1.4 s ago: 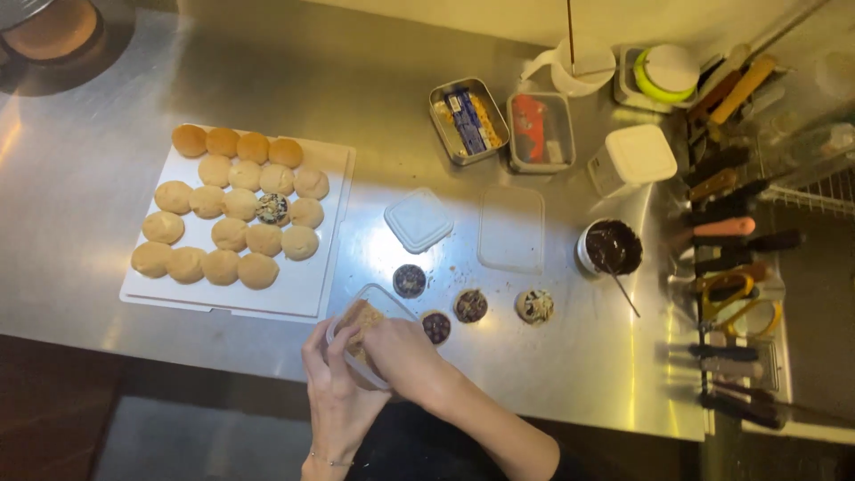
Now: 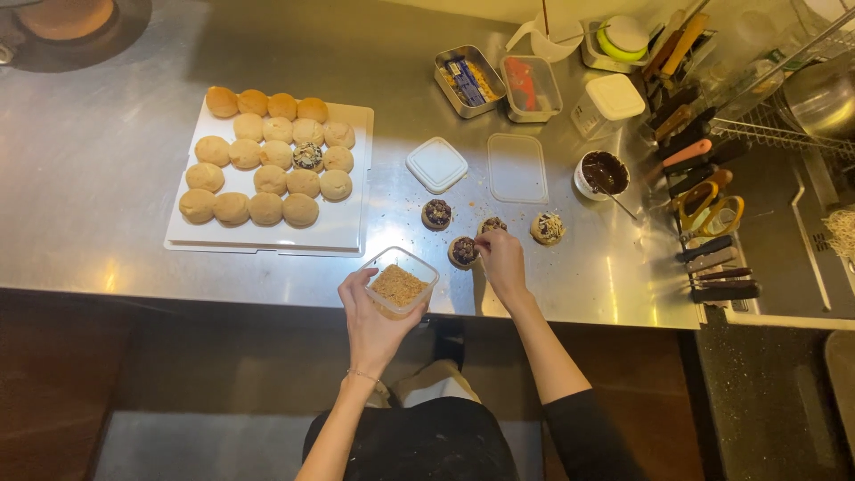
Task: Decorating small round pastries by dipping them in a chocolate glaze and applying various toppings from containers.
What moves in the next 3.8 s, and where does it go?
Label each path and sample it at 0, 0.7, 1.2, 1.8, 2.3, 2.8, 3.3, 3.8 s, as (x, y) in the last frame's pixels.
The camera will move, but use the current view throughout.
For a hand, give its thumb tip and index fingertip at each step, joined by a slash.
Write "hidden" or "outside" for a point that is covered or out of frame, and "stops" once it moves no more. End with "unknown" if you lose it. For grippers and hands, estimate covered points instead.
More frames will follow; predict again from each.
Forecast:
clear square container of golden crumbs: (399, 285) (398, 278) (393, 280) (400, 235) (447, 87) (431, 80) stops
small square white plastic lid: (437, 164) (437, 164) (437, 164) (437, 164) (437, 164) (437, 164) (445, 158) (427, 82)
left hand: (428, 307)/(377, 270) (428, 300)/(377, 266) (424, 303)/(373, 269) (421, 255)/(365, 221) (463, 112)/(423, 73) (406, 137)/(365, 96) (465, 182)/(434, 134) (434, 111)/(420, 73)
right hand: (475, 247)/(473, 241) (465, 251)/(462, 249) (475, 251)/(473, 250) (474, 244)/(474, 240) (579, 182)/(576, 166) (502, 190)/(492, 182) (512, 185)/(501, 182) (445, 84)/(444, 76)

